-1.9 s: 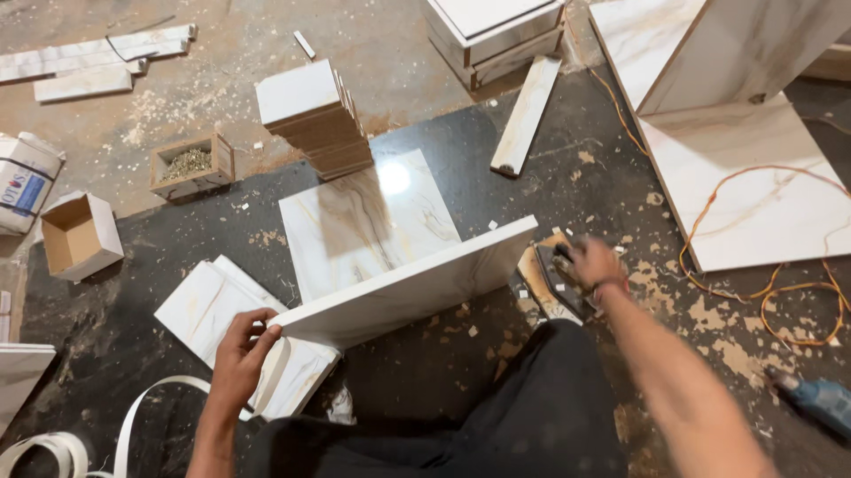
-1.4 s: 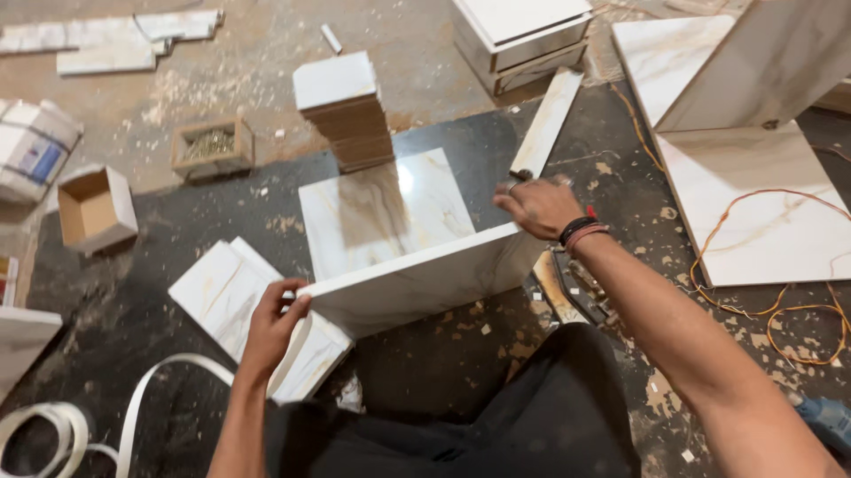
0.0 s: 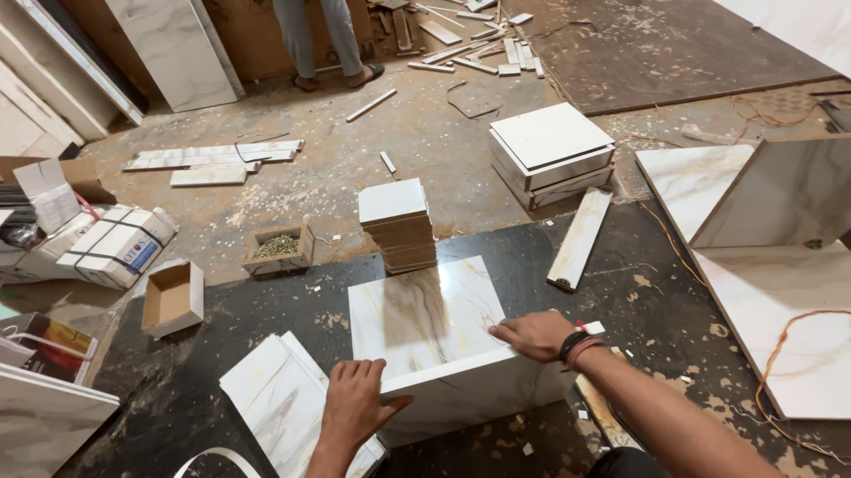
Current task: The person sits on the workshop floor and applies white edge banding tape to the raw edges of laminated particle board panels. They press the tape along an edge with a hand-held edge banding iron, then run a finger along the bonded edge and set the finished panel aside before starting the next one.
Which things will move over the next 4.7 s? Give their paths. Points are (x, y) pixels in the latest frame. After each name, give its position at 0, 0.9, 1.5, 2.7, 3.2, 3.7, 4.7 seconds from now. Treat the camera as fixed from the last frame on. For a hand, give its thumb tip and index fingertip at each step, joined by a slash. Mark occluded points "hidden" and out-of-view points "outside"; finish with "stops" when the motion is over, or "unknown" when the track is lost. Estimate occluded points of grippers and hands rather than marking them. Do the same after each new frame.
white marble-patterned laminated panel: (472, 392) (467, 385) (471, 386) (467, 398) (473, 383) (514, 369) (523, 383)
coil of white edge banding tape: (215, 454) (215, 454) (215, 454) (215, 454) outside outside outside
left hand: (410, 401)/(380, 363) (409, 395)/(382, 367) (450, 387)/(438, 323) (389, 412)/(362, 372) (409, 392)/(389, 375) (482, 360)/(467, 341) (537, 363)/(524, 339)
right hand: (497, 329)/(504, 331) (526, 334)/(519, 302) (541, 331)/(541, 318) (553, 339)/(552, 312) (550, 371)/(544, 343) (585, 367)/(591, 331) (591, 333)/(589, 323)

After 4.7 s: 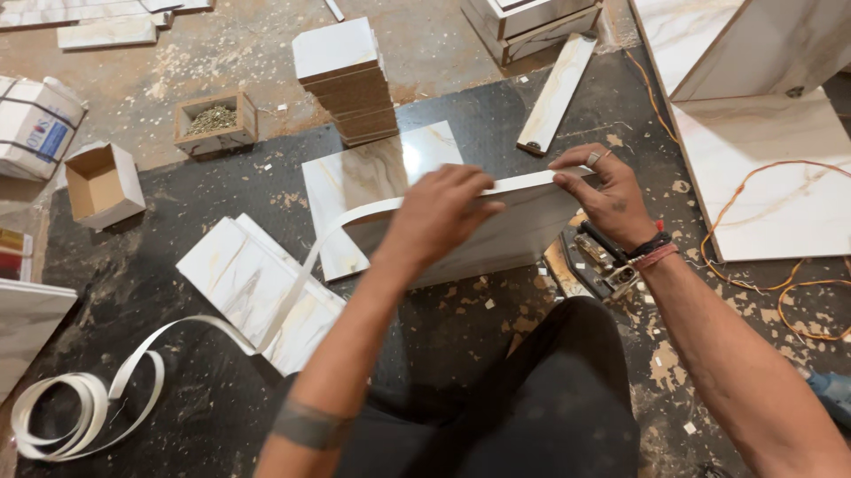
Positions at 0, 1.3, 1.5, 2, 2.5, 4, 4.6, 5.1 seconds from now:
white marble-patterned laminated panel: (481, 232) (492, 220) (494, 223) (482, 229) (438, 251) (429, 249) (445, 231) (461, 253)
metal iron with black handle: (598, 263) (654, 182) (659, 139) (590, 149) (478, 177) (436, 182) (598, 147) (399, 193)
coil of white edge banding tape: (73, 414) (161, 325) (151, 335) (137, 345) (45, 426) (42, 425) (61, 411) (35, 428)
left hand: (496, 210)/(483, 187) (504, 184)/(492, 173) (504, 182)/(491, 171) (502, 179)/(491, 169) (413, 207)/(403, 198) (361, 211)/(352, 199) (360, 211)/(352, 196) (350, 211)/(344, 200)
right hand: (555, 177)/(553, 167) (669, 153)/(681, 142) (672, 94)/(686, 84) (587, 100)/(615, 91) (464, 130)/(484, 112) (417, 140)/(431, 120) (599, 96)/(620, 76) (380, 146)/(400, 133)

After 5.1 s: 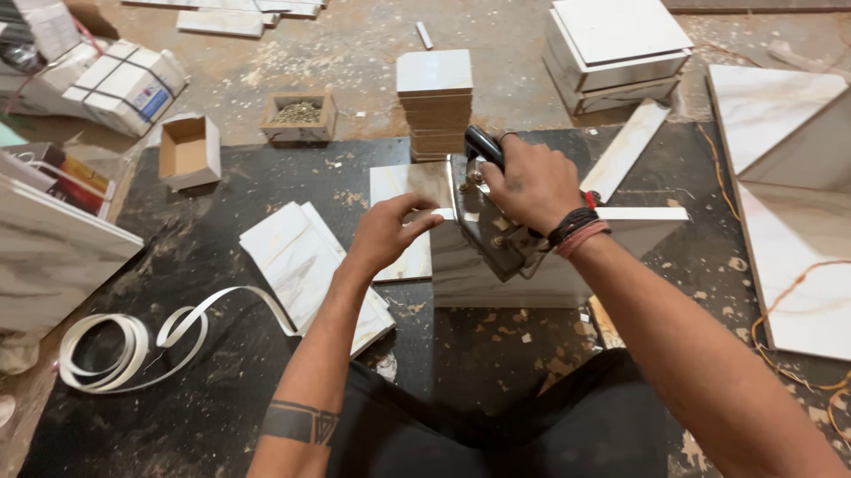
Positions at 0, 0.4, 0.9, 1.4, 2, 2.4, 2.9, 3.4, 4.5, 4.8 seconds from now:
white marble-patterned laminated panel: (545, 276) (526, 272) (524, 271) (528, 274) (533, 274) (544, 278) (532, 257) (538, 273) (567, 248) (584, 242)
metal iron with black handle: (495, 210) (468, 205) (457, 206) (462, 207) (467, 214) (507, 213) (712, 204) (486, 213) (698, 277) (634, 317)
left hand: (439, 218)/(432, 207) (424, 205)/(420, 210) (435, 211)/(429, 217) (408, 220)/(405, 213) (444, 236)/(444, 223) (446, 241)/(444, 221) (443, 240)/(439, 221) (443, 242)/(439, 225) (462, 233)/(444, 193) (548, 230)/(534, 203)
right hand: (486, 165)/(502, 157) (466, 158)/(486, 146) (464, 159)/(481, 139) (462, 160)/(485, 149) (462, 165)/(481, 164) (502, 166)/(520, 170) (729, 164)/(746, 152) (481, 170)/(494, 161) (684, 258)/(694, 242) (636, 311)/(641, 292)

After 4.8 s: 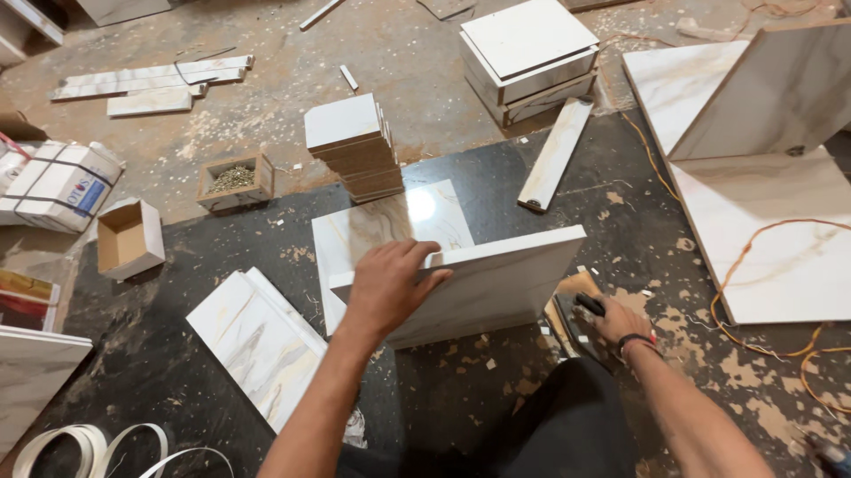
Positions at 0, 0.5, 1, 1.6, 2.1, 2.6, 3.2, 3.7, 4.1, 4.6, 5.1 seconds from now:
white marble-patterned laminated panel: (468, 289) (459, 301) (437, 302) (456, 312) (430, 312) (441, 305) (445, 304) (475, 334) (490, 402) (380, 384) (226, 355)
left hand: (450, 273)/(433, 248) (457, 269)/(446, 261) (375, 303)/(356, 282) (372, 314)/(348, 278) (373, 310)/(351, 285) (361, 313)/(356, 277) (372, 310)/(358, 294) (335, 355)/(369, 361) (411, 420)/(431, 412) (312, 458)/(317, 434) (190, 418)/(203, 409)
right hand: (588, 318)/(592, 297) (557, 197)/(552, 190) (461, 219)/(470, 202) (286, 281)/(292, 258) (551, 197)/(543, 214) (278, 326)/(267, 283) (548, 200)/(542, 177) (630, 284)/(579, 287) (622, 348)/(610, 343) (520, 363)/(514, 337) (329, 310)/(330, 290)

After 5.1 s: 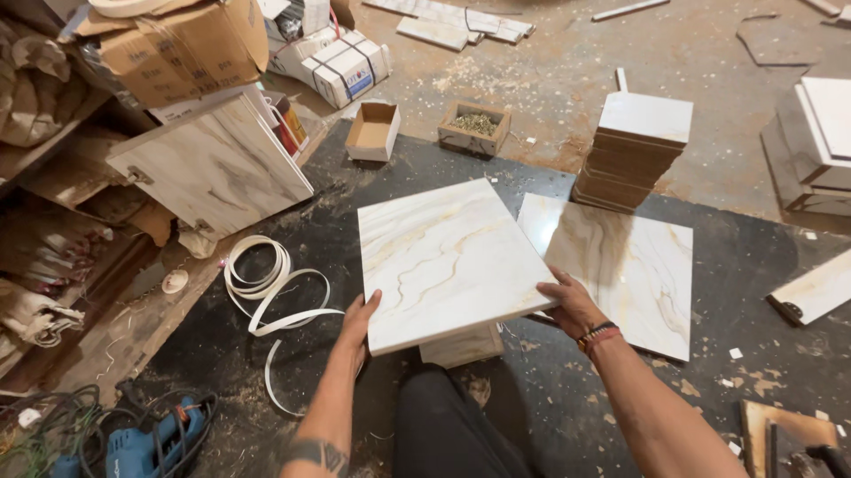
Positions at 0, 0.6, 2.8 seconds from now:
white marble-patterned laminated panel: (445, 263) (446, 284) (506, 224)
left hand: (380, 294)/(383, 293) (394, 334)/(382, 328) unknown
right hand: (537, 281)/(538, 264) (514, 325)/(528, 301) (659, 303)/(637, 309)

